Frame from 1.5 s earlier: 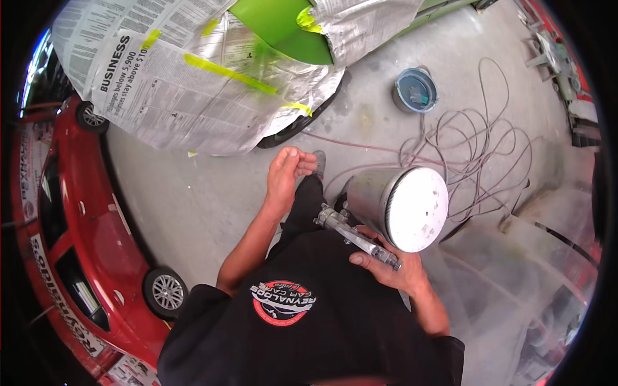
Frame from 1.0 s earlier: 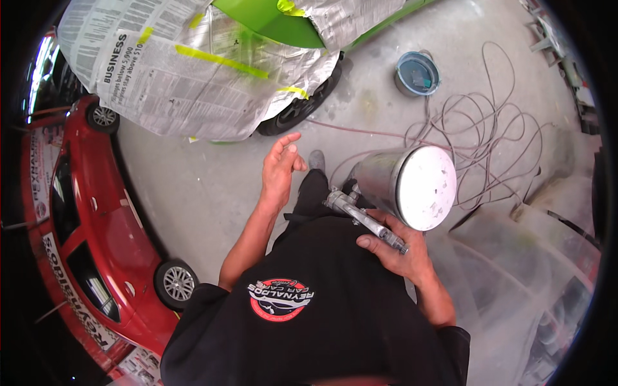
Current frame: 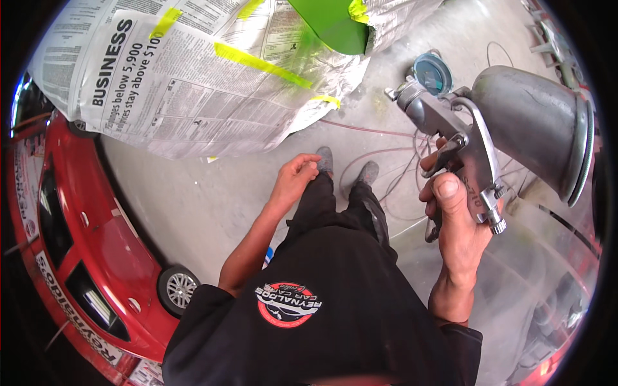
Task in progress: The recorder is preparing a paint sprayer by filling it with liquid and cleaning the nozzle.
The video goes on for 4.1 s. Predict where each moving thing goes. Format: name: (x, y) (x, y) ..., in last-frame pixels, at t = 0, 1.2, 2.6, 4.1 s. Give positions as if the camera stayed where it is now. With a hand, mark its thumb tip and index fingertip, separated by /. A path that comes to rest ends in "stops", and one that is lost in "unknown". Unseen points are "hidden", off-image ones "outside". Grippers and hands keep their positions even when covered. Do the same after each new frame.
metal paint spray gun with cup: (488, 140) (482, 156) (491, 149) (482, 155)
left hand: (315, 163)/(321, 160) (327, 183)/(331, 180) (334, 192)/(338, 190) (337, 236)/(340, 237)
right hand: (445, 174)/(445, 142) (443, 182)/(446, 156) (464, 157)/(456, 156) (461, 183)/(460, 159)

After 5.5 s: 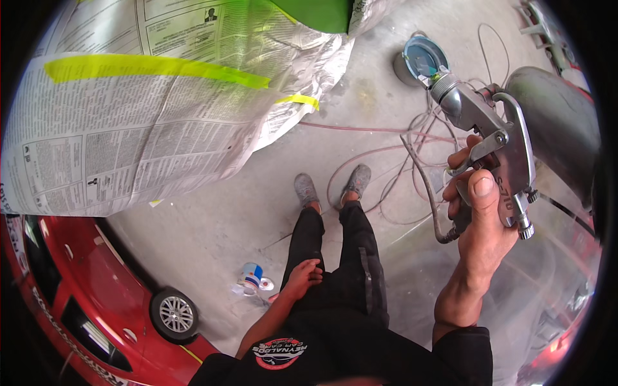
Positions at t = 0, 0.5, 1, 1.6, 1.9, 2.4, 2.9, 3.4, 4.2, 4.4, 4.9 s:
metal paint spray gun with cup: (517, 141) (507, 143) (493, 137) (496, 137) (506, 136) (509, 125) (515, 128) (506, 152) (541, 176) (540, 167) (546, 185)
right hand: (481, 165)/(474, 138) (466, 175)/(467, 135) (446, 165)/(455, 134) (451, 170)/(461, 131) (459, 169)/(467, 131) (471, 154)/(468, 132) (473, 152)/(468, 138) (469, 196)/(462, 163) (505, 195)/(499, 162) (510, 194)/(498, 158) (522, 249)/(501, 174)

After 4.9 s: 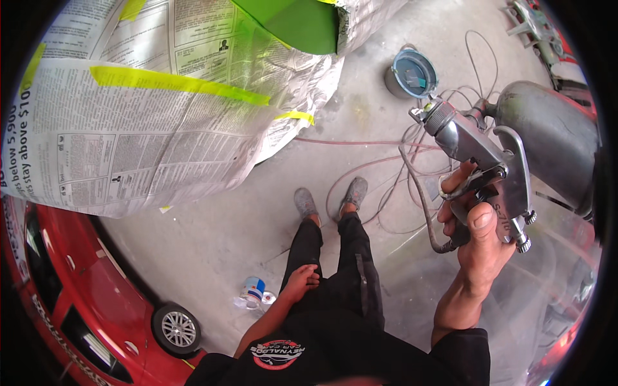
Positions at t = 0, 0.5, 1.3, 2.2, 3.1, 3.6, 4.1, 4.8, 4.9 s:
metal paint spray gun with cup: (506, 159) (532, 158) (565, 120) (574, 167) (480, 242) (515, 216) (559, 171) (548, 99) (541, 84)
left hand: (313, 268)/(316, 267) (313, 268)/(316, 267) (290, 265)/(292, 263) (292, 264)/(294, 262) (333, 239)/(329, 235) (357, 186)/(352, 184) (404, 119)/(398, 121) (471, 84)/(463, 87) (491, 69)/(484, 69)
right hand: (484, 210)/(469, 160) (504, 192)/(489, 151) (553, 162)/(510, 131) (566, 271)/(523, 165) (456, 256)/(457, 250) (495, 227)/(498, 217) (552, 167)/(550, 167) (547, 115)/(543, 113) (545, 105)/(540, 102)

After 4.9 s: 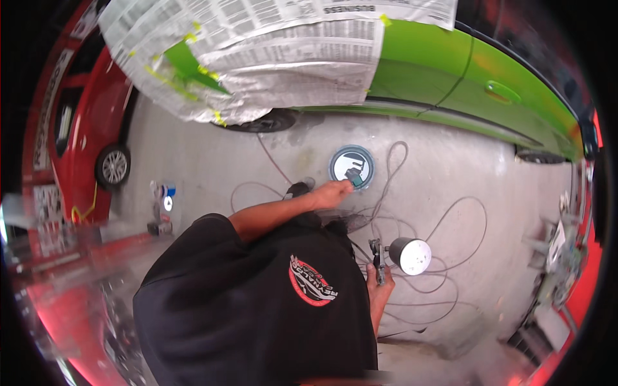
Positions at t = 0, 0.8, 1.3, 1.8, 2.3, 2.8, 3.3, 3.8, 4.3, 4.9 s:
metal paint spray gun with cup: (398, 258) (398, 253) (401, 248) (346, 226) (246, 208) (230, 218) (185, 195) (151, 163) (163, 162) (171, 160)
left hand: (346, 195)/(345, 192) (381, 213)/(382, 218) (378, 224)/(378, 230) (315, 191)/(321, 197) (243, 178)/(249, 183) (229, 189)/(235, 189) (215, 209)/(219, 211) (171, 190)/(178, 190) (174, 181)/(182, 180) (169, 193)/(172, 191)
right hand: (368, 269)/(376, 266) (379, 268)/(390, 257) (374, 263)/(382, 256) (315, 244)/(329, 236) (222, 224)/(239, 218) (205, 232)/(222, 226) (166, 203)/(182, 197) (139, 161)/(158, 164) (151, 159)/(171, 163) (156, 158)/(178, 161)

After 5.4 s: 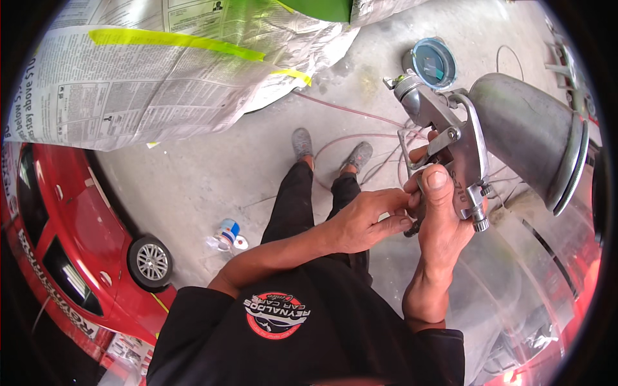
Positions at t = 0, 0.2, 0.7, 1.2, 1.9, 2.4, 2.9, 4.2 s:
metal paint spray gun with cup: (485, 141) (481, 129) (482, 128) (452, 112) (478, 104) (481, 105) (485, 110) (499, 146)
left hand: (407, 221)/(411, 208) (387, 218)/(401, 198) (366, 202)/(378, 188) (354, 172)/(363, 156) (338, 196)/(348, 182) (340, 199)/(350, 183) (343, 200)/(353, 185) (346, 201)/(356, 187)
right hand: (432, 166)/(436, 136) (431, 148)/(436, 124) (429, 139)/(438, 122) (406, 130)/(424, 116) (431, 124)/(433, 111) (437, 121)/(434, 119) (437, 121)/(438, 118) (462, 174)/(457, 139)

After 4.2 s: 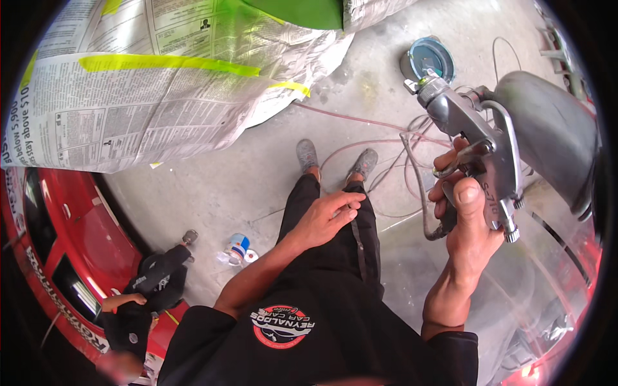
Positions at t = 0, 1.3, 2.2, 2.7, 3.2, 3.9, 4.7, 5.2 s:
metal paint spray gun with cup: (504, 147) (501, 167) (558, 142) (552, 124) (548, 160) (581, 122) hidden hidden
left hand: (353, 213)/(362, 197) (354, 212)/(363, 195) (354, 211)/(364, 194) (348, 207)/(358, 190) (346, 205)/(356, 188) (337, 210)/(350, 194) (331, 211)/(341, 193) (328, 209)/(340, 194)
right hand: (467, 182)/(460, 142) (453, 207)/(460, 171) (531, 203)/(502, 139) (518, 178)/(492, 127) (516, 220)/(486, 154) (548, 157)/(507, 130) (545, 136)/(509, 121) (561, 117)/(522, 119)

